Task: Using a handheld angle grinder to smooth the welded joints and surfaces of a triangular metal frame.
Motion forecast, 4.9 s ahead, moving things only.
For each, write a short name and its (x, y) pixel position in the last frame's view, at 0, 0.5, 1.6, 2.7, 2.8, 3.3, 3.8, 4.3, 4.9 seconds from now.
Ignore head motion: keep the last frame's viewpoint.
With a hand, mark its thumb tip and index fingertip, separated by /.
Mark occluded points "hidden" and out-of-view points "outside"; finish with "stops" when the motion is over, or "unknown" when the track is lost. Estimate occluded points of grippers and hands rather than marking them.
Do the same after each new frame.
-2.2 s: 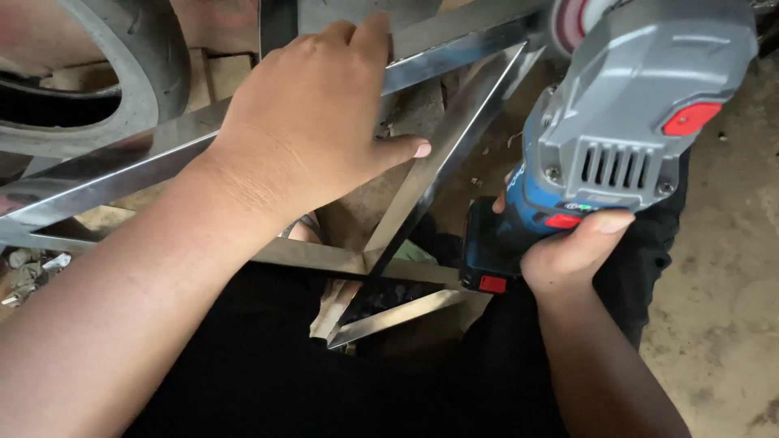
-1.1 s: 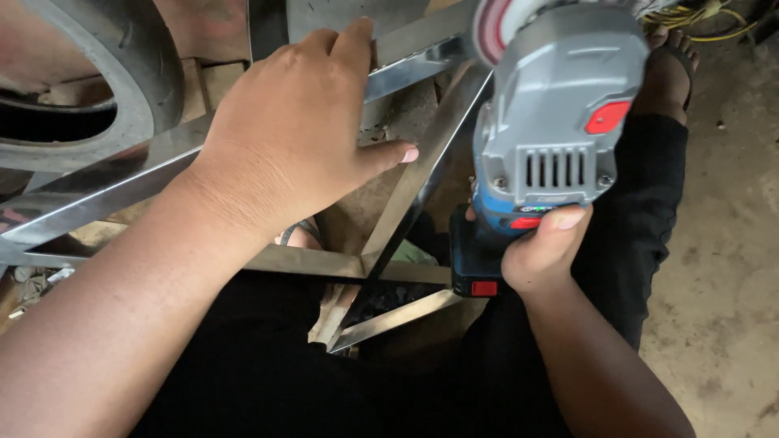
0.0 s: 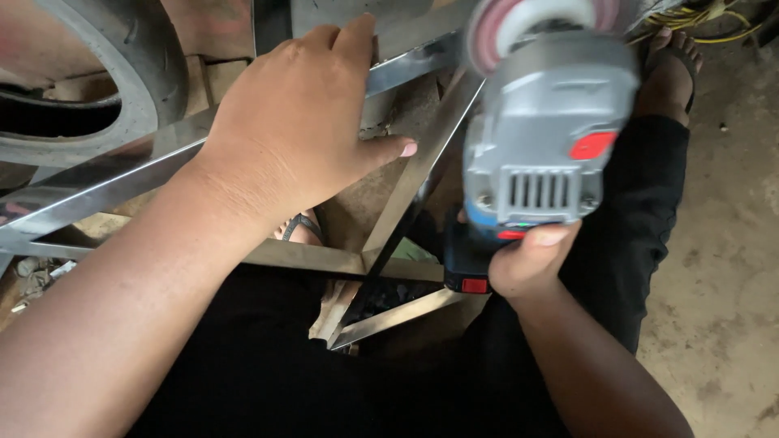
blue and grey cordless angle grinder: (532, 185) (555, 165) (557, 165) (518, 174) (510, 177) (574, 161) (512, 180) (553, 166) (531, 171)
left hand: (394, 141)/(349, 55) (394, 139)/(349, 33) (395, 141)/(346, 50) (394, 141)/(348, 46) (394, 142)/(347, 51) (393, 144)/(353, 35) (396, 143)/(353, 47) (398, 145)/(353, 43) (394, 143)/(349, 37)
right hand: (557, 240)/(527, 141) (576, 203)/(528, 151) (580, 205)/(534, 142) (542, 221)/(495, 170) (536, 223)/(483, 181) (610, 205)/(540, 145) (534, 223)/(493, 175) (585, 213)/(528, 153) (558, 214)/(510, 160)

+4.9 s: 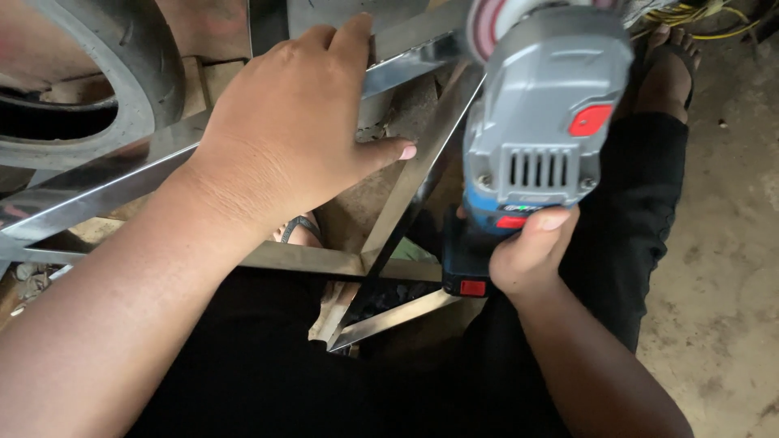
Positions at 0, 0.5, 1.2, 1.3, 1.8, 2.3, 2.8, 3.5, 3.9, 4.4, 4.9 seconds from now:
blue and grey cordless angle grinder: (529, 170) (534, 171) (554, 163) (537, 169) (562, 166) (583, 164) (569, 161) (546, 167) (572, 158) (565, 159) (517, 180)
left hand: (392, 141)/(346, 35) (395, 141)/(345, 47) (393, 140)/(346, 53) (392, 142)/(344, 43) (393, 145)/(343, 47) (394, 151)/(344, 43) (394, 149)/(347, 35) (397, 148)/(349, 22) (401, 152)/(353, 38) (399, 152)/(353, 24) (401, 149)/(353, 28)
right hand: (557, 213)/(509, 159) (561, 214)/(511, 159) (591, 209)/(522, 150) (564, 210)/(516, 158) (594, 209)/(545, 143) (620, 208)/(560, 143) (602, 202)/(527, 160) (570, 211)/(521, 163) (608, 195)/(545, 146) (595, 205)/(539, 149) (542, 226)/(510, 177)

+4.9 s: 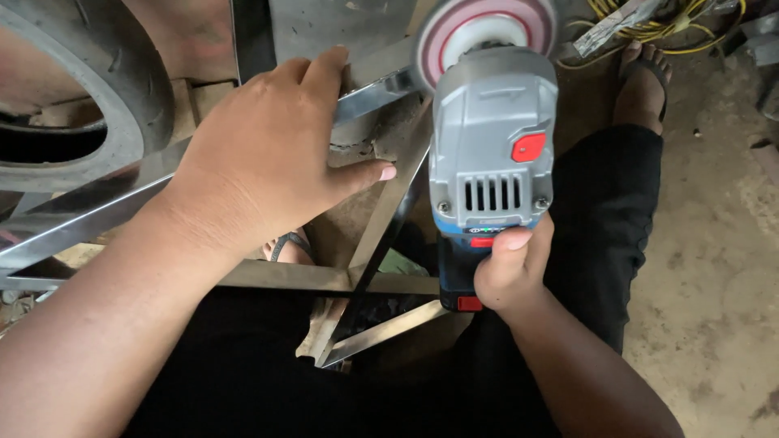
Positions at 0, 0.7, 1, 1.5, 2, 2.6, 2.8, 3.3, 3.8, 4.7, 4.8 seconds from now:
blue and grey cordless angle grinder: (489, 192) (467, 201) (505, 187) (466, 205) (468, 204) (520, 182) (484, 196) (530, 179) (491, 195) (524, 183) (516, 188)
left hand: (378, 167)/(327, 54) (378, 170)/(327, 61) (378, 170)/(328, 71) (377, 170)/(328, 58) (375, 169)/(334, 50) (379, 167)/(337, 56) (377, 167)/(339, 53) (380, 166)/(337, 47) stops
right hand: (513, 237)/(484, 189) (490, 248)/(467, 197) (529, 237)/(484, 178) (490, 249)/(469, 193) (490, 247)/(463, 210) (549, 229)/(500, 173) (510, 241)/(475, 196) (565, 222)/(500, 175) (516, 240)/(488, 175) (555, 226)/(496, 174) (547, 233)/(489, 179)

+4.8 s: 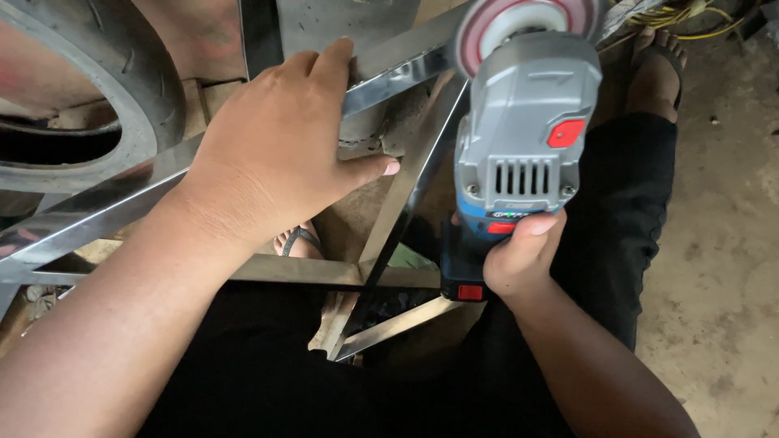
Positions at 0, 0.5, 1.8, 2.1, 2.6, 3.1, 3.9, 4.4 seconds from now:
blue and grey cordless angle grinder: (516, 180) (524, 174) (662, 187) (683, 208) (611, 261) (584, 290) (543, 300) (535, 284)
triangular steel tube frame: (364, 273) (364, 276) (373, 327) (370, 338) (329, 350) (324, 325) (335, 261) (339, 214)
left hand: (380, 164)/(330, 43) (384, 162)/(331, 40) (351, 165)/(324, 73) (313, 163)/(315, 65) (281, 152)/(260, 88) (224, 141)/(179, 105) (229, 65)/(196, 44) (269, 24)/(240, 6)
right hand: (547, 225)/(490, 172) (552, 224)/(505, 161) outside/(649, 150) outside/(666, 178) (711, 251)/(608, 226) (670, 286)/(574, 267) (612, 276)/(526, 265) (604, 268)/(520, 257)

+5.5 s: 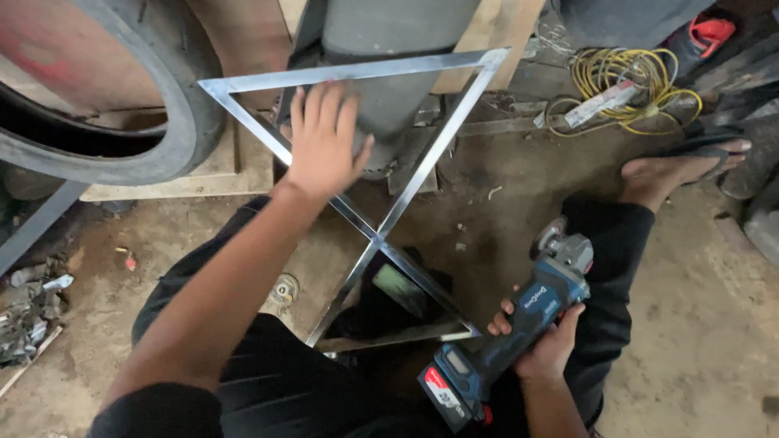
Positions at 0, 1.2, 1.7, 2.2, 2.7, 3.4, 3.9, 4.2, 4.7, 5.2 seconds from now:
blue and grey cordless angle grinder: (529, 314) (531, 317) (535, 337) (494, 339) (485, 344) (504, 340) stops
green polishing compound bar: (402, 291) (403, 308) (386, 273) (409, 255) (406, 254) (427, 247) (442, 246) (443, 253) (431, 252) (439, 255)
left hand: (367, 136)/(356, 94) (400, 330)/(384, 300) (401, 290)/(377, 245) (417, 278)/(395, 249) (410, 280)/(397, 249) (427, 275)/(416, 242) (435, 276)/(433, 239) (437, 279)/(434, 248) (436, 277)/(419, 250) (446, 281)/(431, 250)
right hand: (589, 305)/(518, 289) (580, 297)/(521, 282) (586, 318)/(510, 301) (520, 314)/(477, 327) (500, 317)/(469, 327) (519, 314)/(490, 321) (519, 314)/(489, 321) (523, 313)/(494, 321) (528, 312)/(497, 321) (520, 311)/(494, 326)

